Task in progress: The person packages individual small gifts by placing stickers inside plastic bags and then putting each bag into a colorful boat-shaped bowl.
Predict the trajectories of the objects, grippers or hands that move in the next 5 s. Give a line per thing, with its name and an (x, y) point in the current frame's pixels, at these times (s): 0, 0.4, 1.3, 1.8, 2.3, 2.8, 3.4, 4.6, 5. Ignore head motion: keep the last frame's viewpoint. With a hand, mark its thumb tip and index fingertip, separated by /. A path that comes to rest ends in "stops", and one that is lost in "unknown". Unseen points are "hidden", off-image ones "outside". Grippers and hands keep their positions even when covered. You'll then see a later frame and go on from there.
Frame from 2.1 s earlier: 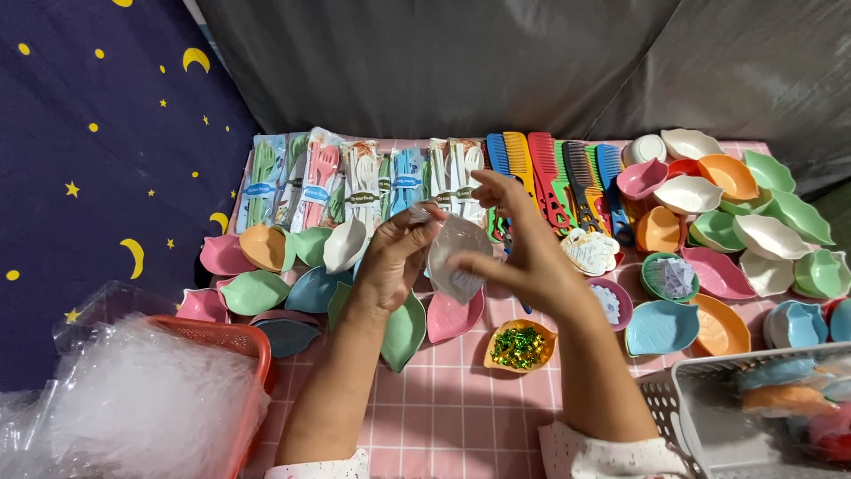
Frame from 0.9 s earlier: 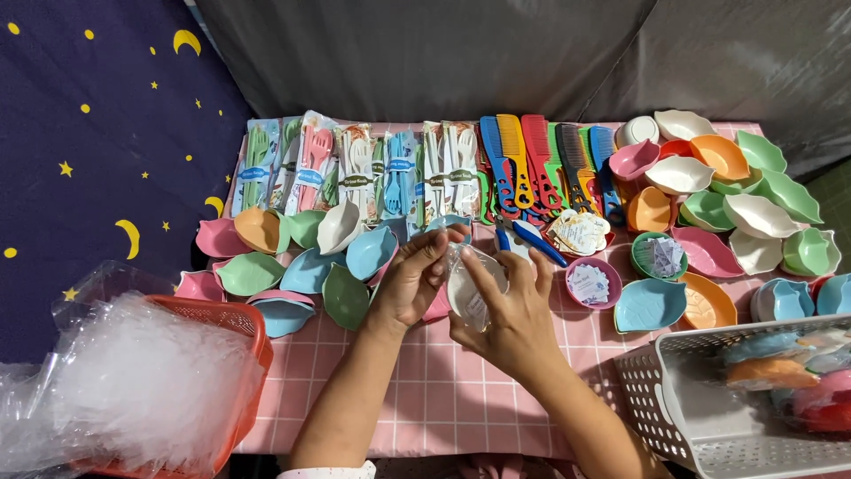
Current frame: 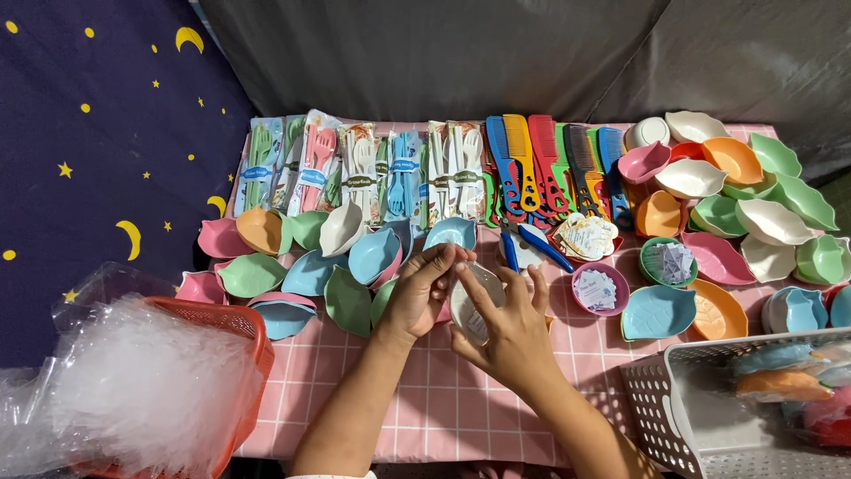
white leaf-shaped bowl with label in clear plastic bag: (473, 301) (463, 339) (480, 348) (479, 320) (467, 294) (485, 309) (467, 334) (472, 322) (472, 321)
left hand: (451, 247)/(464, 256) (493, 286)/(495, 302) (521, 317)/(526, 314) (493, 285)/(486, 262) (445, 244)/(462, 237) (447, 259)/(470, 253) (465, 273)/(473, 282) (460, 289)/(466, 293) (457, 282)/(458, 279)
right hand: (451, 324)/(458, 266) (515, 283)/(494, 260) (513, 280)/(513, 284) (500, 284)/(497, 276) (533, 267)/(535, 258) (509, 267)/(513, 257) (471, 263)/(460, 249) (477, 257)/(462, 260) (469, 260)/(450, 268)

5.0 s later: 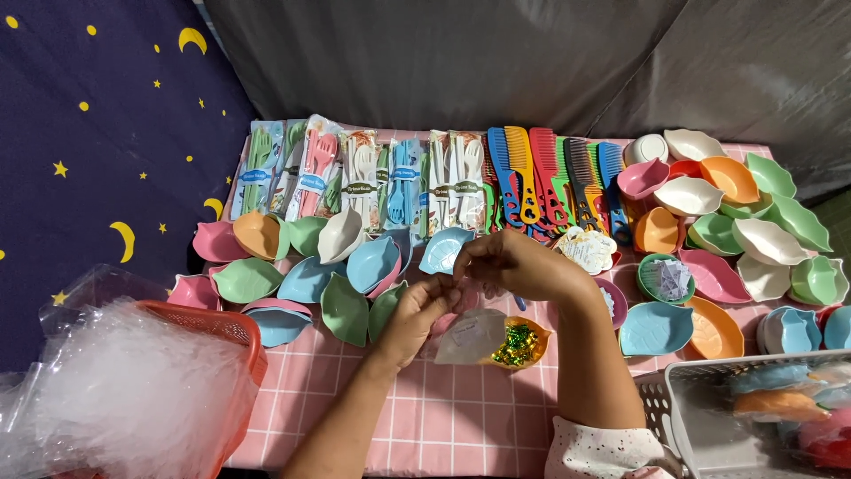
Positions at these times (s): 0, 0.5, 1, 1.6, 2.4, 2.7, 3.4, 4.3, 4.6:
white leaf-shaped bowl with label in clear plastic bag: (471, 334) (462, 332) (461, 326) (460, 323) (453, 320) (460, 316) (468, 318) stops
left hand: (457, 294)/(457, 290) (456, 292)/(460, 286) (449, 291)/(453, 292) (458, 299)/(462, 288) (436, 285)/(434, 286) (440, 288)/(441, 282) (449, 294)/(444, 282) (441, 291)/(440, 283) (453, 297)/(440, 284)
right hand: (470, 272)/(450, 280) (460, 267)/(454, 270) (461, 285)/(455, 281) (468, 282)/(455, 288) (462, 286)/(453, 285) (456, 283)/(445, 283) (452, 280)/(438, 276) (454, 284)/(443, 287) (459, 282)/(443, 287)

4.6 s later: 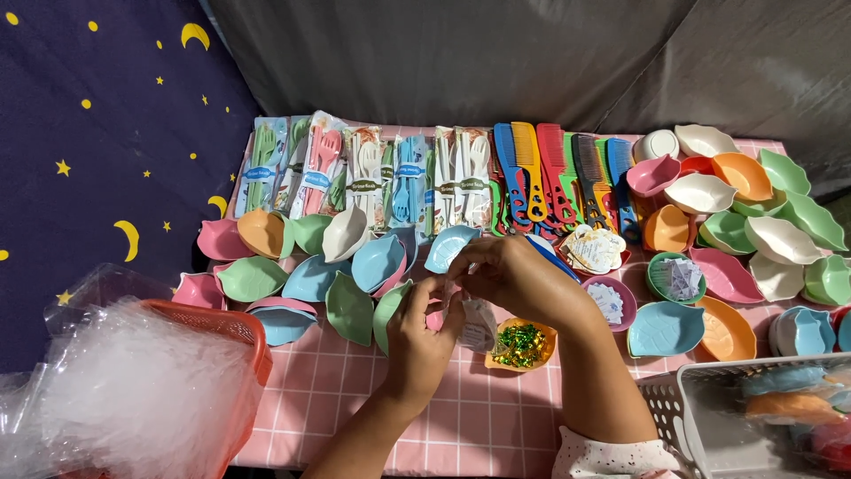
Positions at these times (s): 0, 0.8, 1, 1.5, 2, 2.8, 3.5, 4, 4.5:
white leaf-shaped bowl with label in clear plastic bag: (475, 323) (474, 320) (474, 315) (499, 294) (486, 279) (493, 293) (484, 275) (474, 287) (481, 275)
left hand: (459, 297)/(446, 284) (449, 294)/(448, 278) (457, 267)/(457, 260) (487, 260)/(483, 243) (468, 238)/(466, 233) (473, 249)/(475, 233) (461, 238)/(460, 226) (462, 233)/(461, 236) (473, 244)/(471, 235)
right hand: (465, 282)/(449, 287) (476, 280)/(465, 278) (484, 269)/(473, 264) (498, 250)/(485, 243) (486, 251)/(481, 231) (480, 241)/(473, 228) (483, 236)/(482, 215) (470, 250)/(474, 243) (488, 245)/(478, 234)

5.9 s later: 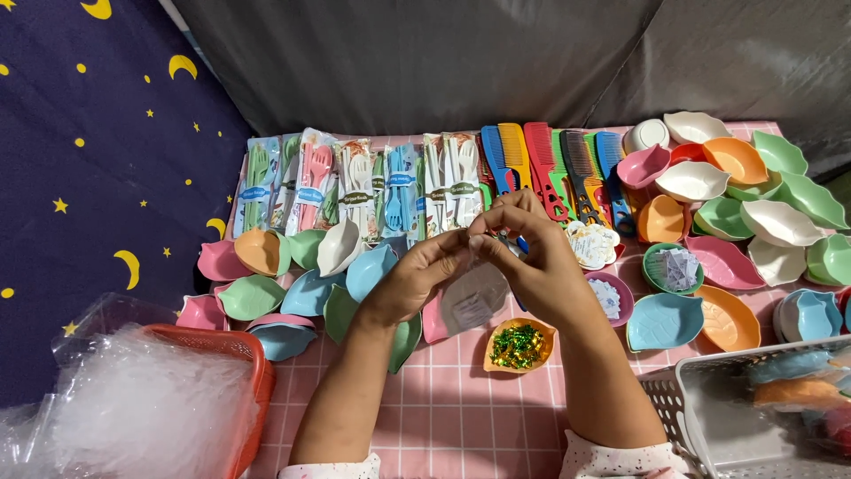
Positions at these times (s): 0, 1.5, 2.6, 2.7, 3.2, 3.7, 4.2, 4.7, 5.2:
white leaf-shaped bowl with label in clear plastic bag: (473, 295) (446, 279) (446, 283) (446, 284) (448, 287) (459, 297) (474, 299) (481, 298) (470, 301)
gold twist tie: hidden hidden hidden hidden (518, 346) (474, 273) (465, 254) (467, 246) (464, 245)
left hand: (467, 252)/(490, 239) (428, 225)/(439, 233) (437, 231)/(449, 239) (438, 232)/(450, 239) (442, 233)/(452, 241) (456, 255)/(469, 251) (465, 246)/(471, 238) (462, 248)/(467, 234) (460, 252)/(462, 234)
right hand: (472, 240)/(469, 233) (520, 335)/(520, 329) (512, 356)/(510, 351) (507, 355)/(505, 350) (522, 351)/(517, 345) (491, 275)/(482, 283) (477, 260)/(475, 228) (477, 250)/(475, 219) (477, 250)/(483, 206)

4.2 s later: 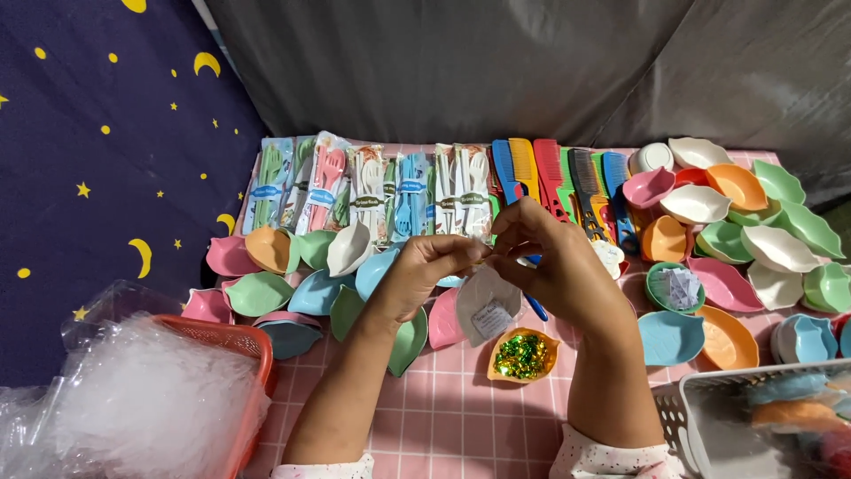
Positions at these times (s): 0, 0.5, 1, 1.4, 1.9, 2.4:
white leaf-shaped bowl with label in clear plastic bag: (487, 303) (493, 303) (484, 305) (478, 302) (473, 301) (464, 278)
left hand: (480, 252)/(486, 245) (476, 254)/(482, 241) (476, 257)/(478, 239) (476, 256)/(475, 243) (468, 257)/(455, 234) (462, 249)/(453, 240)
right hand: (492, 266)/(492, 234) (493, 256)/(493, 225) (494, 255)/(503, 213) (485, 267)/(492, 207) (479, 261)/(474, 213) (481, 260)/(473, 248)

